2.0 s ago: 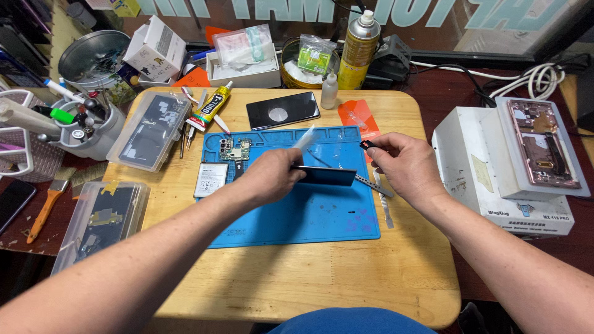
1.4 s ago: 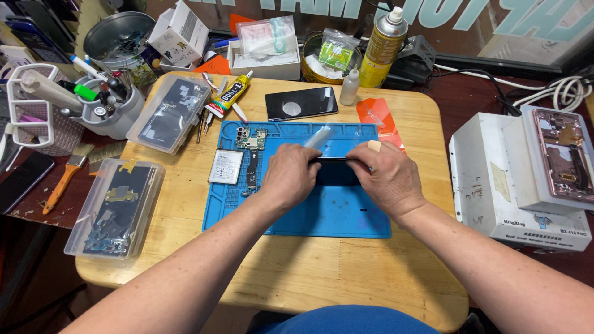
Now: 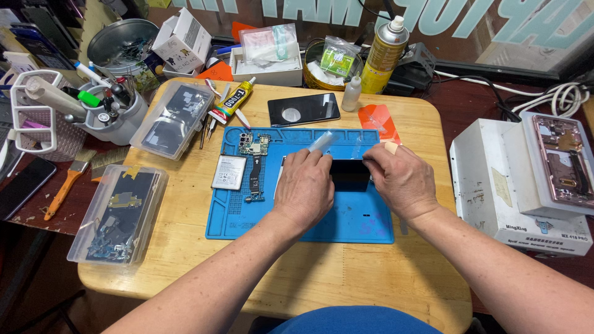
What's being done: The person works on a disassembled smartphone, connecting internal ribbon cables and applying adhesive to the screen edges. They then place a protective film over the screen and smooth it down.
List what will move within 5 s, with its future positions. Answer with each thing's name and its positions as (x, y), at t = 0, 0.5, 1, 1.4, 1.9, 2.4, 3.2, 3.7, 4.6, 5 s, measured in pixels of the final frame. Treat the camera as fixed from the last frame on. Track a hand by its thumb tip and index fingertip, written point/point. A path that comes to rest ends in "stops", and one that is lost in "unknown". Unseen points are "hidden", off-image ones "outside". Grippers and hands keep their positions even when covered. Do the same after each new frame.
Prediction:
small translucent squeeze bottle: (352, 95) (352, 95) (352, 95) (352, 95) (352, 95) (352, 95) (352, 95) (352, 95) (352, 86) (397, 160)
left hand: (326, 179)/(325, 171) (328, 180)/(327, 171) (329, 181)/(327, 172) (328, 180)/(329, 166) (320, 184)/(329, 161) (320, 183)/(326, 153) (318, 189)/(328, 169) (325, 180)/(333, 168) (317, 164)/(318, 163) (323, 162)/(320, 162)
right hand: (366, 163)/(368, 161) (363, 165)/(364, 162) (362, 167)/(363, 164) (360, 163)/(362, 158) (358, 163)/(359, 159) (356, 166)/(359, 161) (352, 170)/(358, 166) (354, 171)/(357, 166) (347, 93)/(358, 83) (385, 169)/(393, 149)

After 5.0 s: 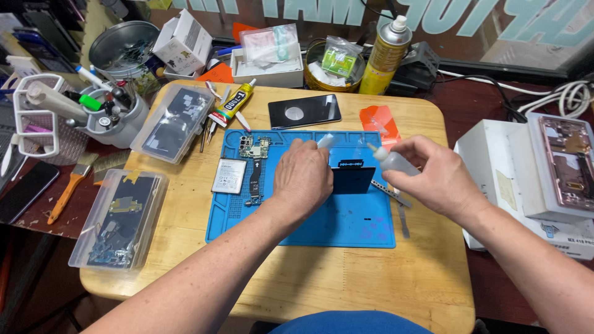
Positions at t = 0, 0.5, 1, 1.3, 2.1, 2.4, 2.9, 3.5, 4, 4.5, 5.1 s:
small translucent squeeze bottle: (397, 164) (392, 181) (387, 177) (400, 177) (433, 146) (434, 139) stops
left hand: (323, 166)/(320, 166) (326, 168)/(323, 166) (325, 167)/(323, 165) (325, 167)/(322, 167) (321, 187)/(323, 177) (320, 184)/(323, 169) (320, 183)/(324, 169) (326, 177)/(321, 171) (344, 170)/(341, 163) (350, 168)/(345, 165) (348, 172)/(344, 168)
right hand: (385, 172)/(394, 151) (378, 188)/(383, 172) (377, 184)/(381, 168) (387, 180)/(396, 168) (420, 158)/(442, 136) (415, 171)/(428, 166) (419, 172)/(418, 169) (398, 161)/(395, 159) (375, 166)/(372, 161) (373, 167)/(375, 165) (363, 136)/(364, 128)

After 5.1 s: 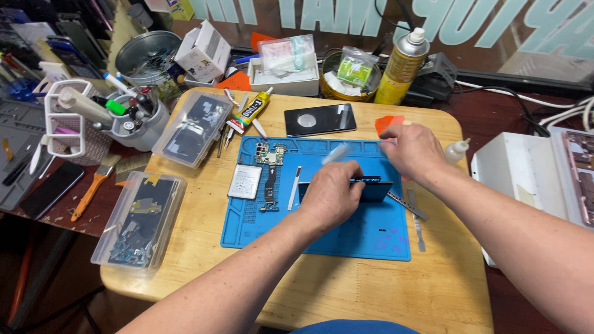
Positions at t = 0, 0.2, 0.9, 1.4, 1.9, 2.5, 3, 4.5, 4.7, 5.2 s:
small clear plastic film piece: hidden hidden hidden hidden (342, 143) (374, 142) (380, 183) (368, 180) stops
left hand: (363, 183)/(358, 179) (363, 185)/(360, 181) (360, 180)/(358, 181) (359, 181)/(360, 179) (358, 181)/(361, 180) (364, 180)/(362, 177) (365, 181)/(362, 181) (352, 174)/(356, 172) stops
right hand: (378, 147)/(379, 139) (344, 151)/(338, 141) (341, 157)/(340, 151) (344, 144)/(343, 138) (343, 147)/(343, 141) (375, 136)/(374, 136) (385, 189)/(384, 182) (373, 181)/(376, 179) stops

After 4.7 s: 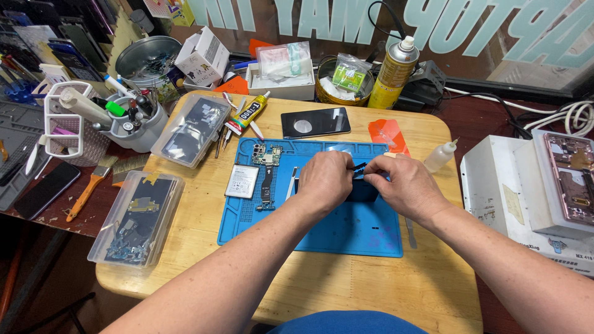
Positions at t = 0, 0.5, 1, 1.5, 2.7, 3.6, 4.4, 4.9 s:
black phone screen and frame assembly: (356, 191) (356, 192) (356, 192) (355, 191) (333, 190) stops
dark razor blade: (359, 167) (358, 166) (359, 166) (358, 166) (310, 148) (312, 156) stops
left hand: (348, 172)/(352, 170) (348, 171)/(352, 170) (347, 171)/(351, 168) (348, 171)/(351, 168) (301, 150)/(303, 145) (322, 169)/(302, 168) stops
right hand: (368, 178)/(371, 176) (367, 178)/(370, 177) (368, 177)/(371, 175) (365, 179)/(369, 177) (362, 179)/(366, 176) (359, 177)/(361, 173) (352, 174)/(356, 171) (353, 175)/(353, 170)

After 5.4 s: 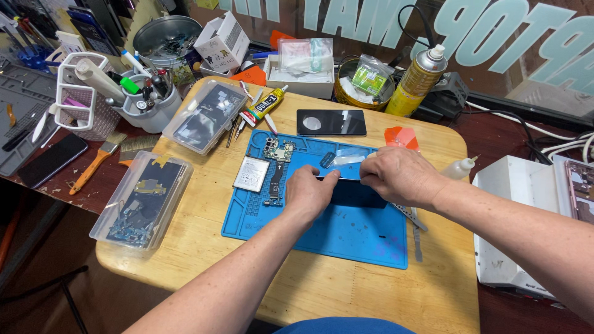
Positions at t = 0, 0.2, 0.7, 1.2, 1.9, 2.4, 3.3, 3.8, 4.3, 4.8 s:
black phone screen and frame assembly: (348, 193) (349, 192) (349, 193) (351, 177) (392, 188) (397, 184) (394, 190) (397, 192) stops
left hand: (339, 173)/(317, 174) (339, 173)/(316, 174) (339, 174)/(316, 173) (350, 139)/(339, 133) (399, 168)/(405, 156) (404, 170)/(409, 160) (396, 175)/(401, 162) (397, 177)/(404, 164) (401, 180)/(413, 162) (401, 179)/(407, 166)
right hand: (368, 182)/(370, 179) (367, 181)/(368, 179) (363, 181)/(366, 178) (371, 177)/(372, 174) (392, 201)/(392, 198) (390, 204)/(391, 202) (393, 201)/(394, 201) (399, 196)/(398, 196) (395, 200)/(397, 199) (389, 208)/(390, 206)

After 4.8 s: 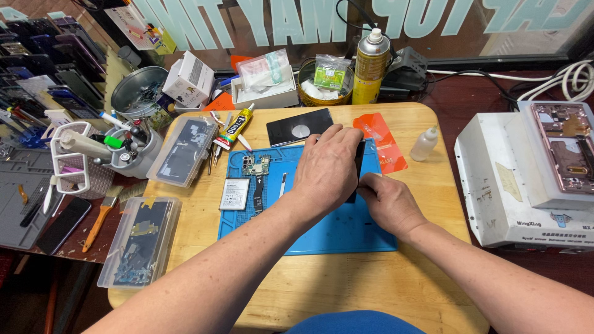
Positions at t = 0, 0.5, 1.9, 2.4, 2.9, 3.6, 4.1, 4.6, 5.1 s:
black phone screen and frame assembly: (358, 169) (357, 171) (318, 169) (311, 195) (314, 197) (326, 198) (333, 184) (314, 180) (316, 178)
left hand: (351, 161)/(353, 147) (350, 158)/(353, 146) (282, 155)/(292, 143) (268, 161)/(280, 157) (278, 167)/(284, 166) (276, 172)/(280, 174) (308, 158)/(296, 162) (345, 188)/(347, 180) (342, 198)/(345, 182)
right hand: (359, 191)/(361, 188) (358, 196)/(358, 193) (360, 165)/(355, 161) (342, 228)/(340, 224) (353, 222)/(349, 216) (373, 223)/(366, 213) (372, 176)/(364, 163) (367, 176)/(358, 165) (371, 168)/(368, 166)

